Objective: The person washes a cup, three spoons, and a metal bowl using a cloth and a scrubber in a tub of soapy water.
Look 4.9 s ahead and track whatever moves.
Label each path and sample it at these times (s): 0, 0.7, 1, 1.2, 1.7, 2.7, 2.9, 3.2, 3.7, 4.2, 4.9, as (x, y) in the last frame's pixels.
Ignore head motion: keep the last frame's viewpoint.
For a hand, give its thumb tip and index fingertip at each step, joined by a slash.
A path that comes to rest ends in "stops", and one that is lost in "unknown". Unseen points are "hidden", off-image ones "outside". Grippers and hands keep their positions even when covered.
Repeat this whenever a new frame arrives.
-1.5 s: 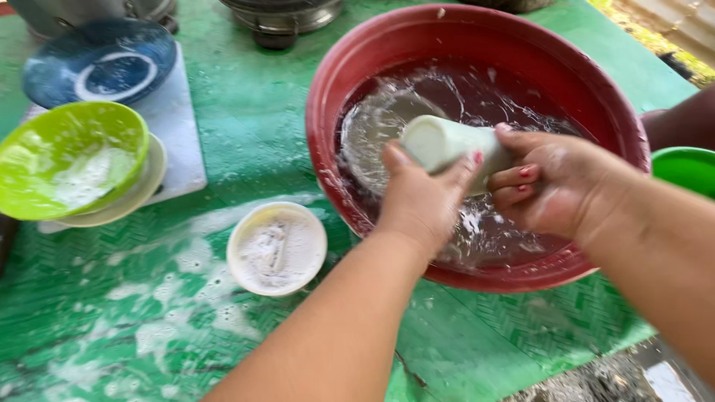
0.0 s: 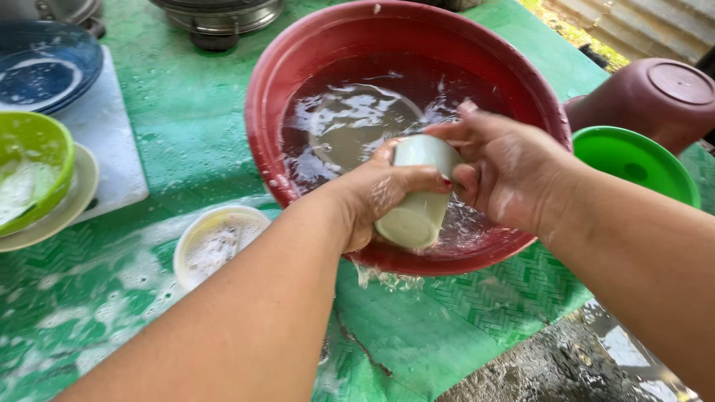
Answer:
pale green plastic cup: (418, 190) (131, 289) (78, 318) (56, 326) (120, 278) (115, 339) (93, 293) (119, 279) (123, 307) (97, 271) (83, 290)
white soapy dishcloth: (220, 249) (225, 266) (228, 260) (166, 265) outside (11, 265) outside outside (19, 271) outside outside
left hand: (455, 175)/(409, 145) (45, 245)/(133, 244) outside/(78, 283) outside/(70, 287) (12, 234)/(95, 232) (67, 339)/(119, 267) outside/(91, 252) (31, 226)/(91, 229) (22, 306)/(133, 249) (6, 227)/(52, 228) outside/(83, 230)
right hand: (454, 117)/(431, 137) (230, 266)/(231, 249) (246, 270)/(244, 233) (208, 236)/(221, 208) outside (73, 236)/(111, 229) (74, 210)/(70, 184) (77, 244)/(112, 218) (91, 193)/(112, 213) (74, 233)/(91, 251) outside

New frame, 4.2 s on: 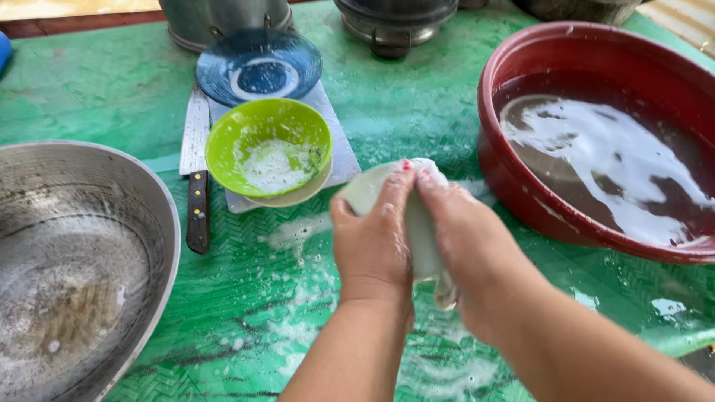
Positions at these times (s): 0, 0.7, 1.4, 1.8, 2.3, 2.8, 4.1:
pale green plastic cup: (400, 219) (401, 230) (400, 233) (427, 219) (364, 244) (376, 253) (425, 234)
white soapy dishcloth: (430, 184) (415, 214) (457, 199) (469, 149) (385, 216) (460, 204) (453, 122)
left hand: (405, 170)/(374, 183) (379, 181)/(418, 182) (382, 181)/(422, 190) (439, 182)/(436, 188) (373, 207)/(407, 204) (345, 201)/(387, 218) (407, 191)/(465, 204)
right hand: (432, 180)/(413, 200) (393, 146)/(400, 160) (425, 162)/(418, 156) (430, 111)/(433, 123) (374, 246)/(392, 223) (458, 200)/(453, 183) (445, 116)/(430, 116)

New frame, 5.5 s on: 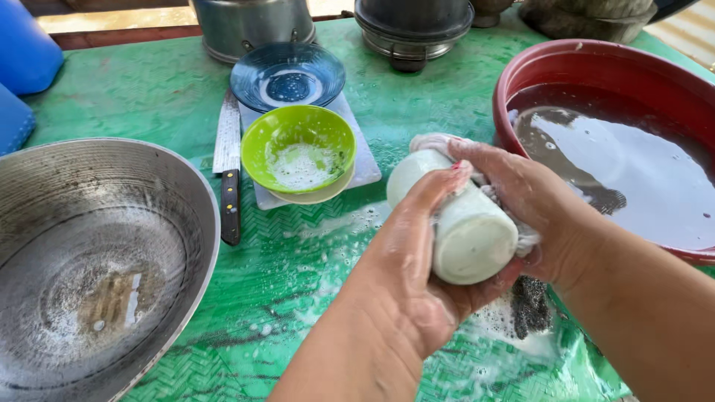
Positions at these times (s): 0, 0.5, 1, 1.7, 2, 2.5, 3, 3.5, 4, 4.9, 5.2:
pale green plastic cup: (452, 218) (438, 211) (440, 245) (345, 177) (394, 182) (396, 202) (402, 210) (411, 224) (407, 228) (413, 210) (418, 222)
white soapy dishcloth: (469, 173) (465, 141) (482, 177) (385, 180) (414, 185) hidden hidden hidden hidden hidden hidden
left hand: (444, 172)/(454, 178) (454, 213)/(452, 205) (444, 225)/(431, 210) (303, 136)/(333, 138) (345, 118)/(363, 130) (404, 164)/(389, 170) (404, 178)/(388, 190) (419, 187)/(388, 199) (389, 172)/(389, 187) (385, 156)/(393, 165) (395, 156)/(393, 172)
right hand: (450, 141)/(421, 169) (441, 132)/(428, 145) (485, 126)/(448, 165) (395, 228)/(376, 208) (392, 230)/(376, 215) (391, 189)/(360, 185) (406, 189)/(367, 188) (397, 287)/(369, 263) (456, 259)/(433, 237) (390, 237)/(386, 225) (388, 282)/(385, 254)

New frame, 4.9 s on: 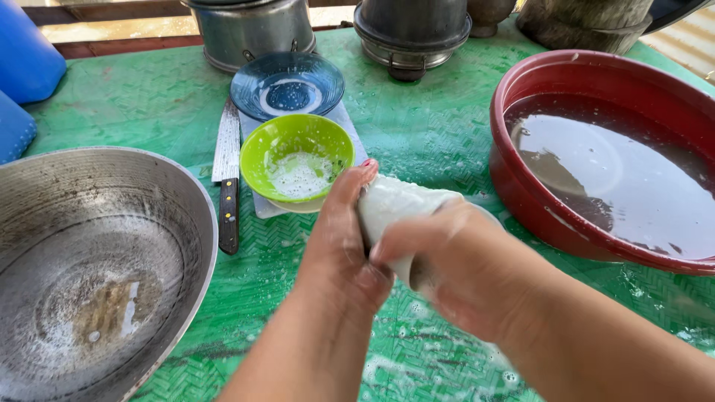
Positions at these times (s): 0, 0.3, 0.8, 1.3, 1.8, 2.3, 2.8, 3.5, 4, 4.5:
pale green plastic cup: (404, 218) (410, 230) (412, 219) (409, 225) (401, 231) (422, 203) (410, 220) (435, 246) (342, 199) (376, 225)
white soapy dishcloth: hidden hidden hidden hidden hidden (458, 112) (448, 125) (434, 144) (370, 177) (380, 180)
left hand: (375, 164)/(385, 173) (386, 164)/(385, 179) (386, 153)/(391, 169) (362, 170)/(372, 177) (359, 175)/(370, 177) (393, 165)/(435, 159) (386, 151)/(420, 166) (429, 207)/(463, 215) (327, 168)/(367, 161) (370, 180)/(402, 177)
right hand: (379, 247)/(376, 233) (378, 292)/(375, 263) (376, 276)/(366, 249) (380, 226)/(381, 222) (401, 208)/(376, 202) (456, 86)/(459, 97) (408, 164)/(390, 134) (412, 146)/(411, 156) (368, 248)/(355, 188) (365, 209)/(348, 179)

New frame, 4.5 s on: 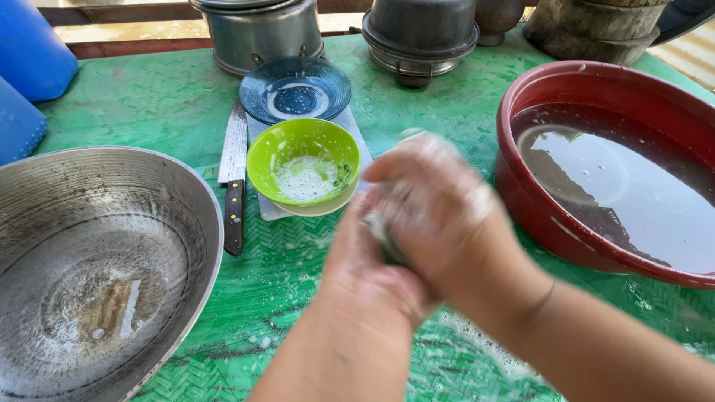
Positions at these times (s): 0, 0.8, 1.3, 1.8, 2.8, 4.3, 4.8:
pale green plastic cup: (389, 229) (464, 282) (504, 265) (430, 275) (402, 239) (390, 227) (464, 235)
white soapy dishcloth: (397, 184) (434, 196) (532, 171) (458, 248) hidden (412, 204) (490, 172)
left hand: (383, 184)/(415, 181) (510, 255)/(467, 234) (572, 261)/(496, 216) (408, 220)/(408, 230) (348, 197)/(364, 196) (378, 172)/(417, 177) (475, 193)/(482, 193)
right hand: (381, 212)/(365, 182) (424, 173)/(419, 179) (509, 145)/(496, 170) (441, 329)/(446, 315) (418, 235)/(403, 219) (396, 247)/(386, 209) (445, 143)/(431, 142)

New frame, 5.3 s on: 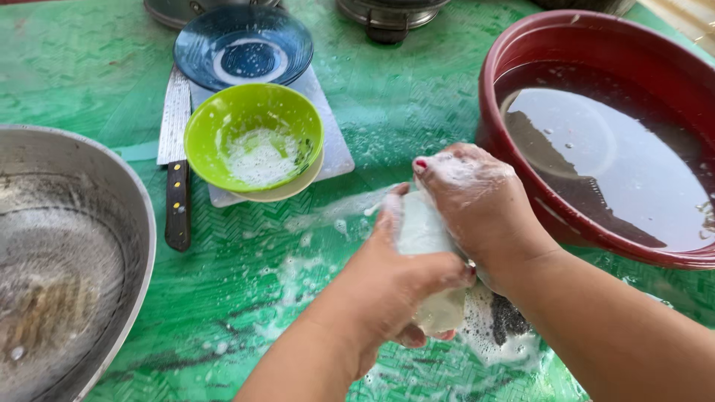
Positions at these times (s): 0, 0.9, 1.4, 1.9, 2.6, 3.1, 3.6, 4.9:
pale green plastic cup: (430, 259) (265, 148) stops
white soapy dishcloth: (452, 184) (426, 233) (428, 237) (428, 237) (428, 237) (428, 237) (428, 237) (428, 230)
bunch of metal spoons and ladle: hidden hidden hidden (614, 172) (621, 185) (562, 199) (597, 121) (366, 244)
left hand: (463, 249)/(430, 206) (392, 205)/(404, 191) (546, 241)/(531, 238) (578, 204)/(562, 190) (620, 218)/(605, 226) (587, 191)/(593, 203) (584, 166)/(570, 178) (345, 235)/(321, 193)
right hand: (433, 151)/(433, 157) (424, 221)/(419, 214) (604, 220)/(594, 217) (652, 209)/(643, 205) (677, 233)/(647, 214) (634, 154)/(618, 145) (617, 92)/(585, 108) (416, 223)/(409, 217)

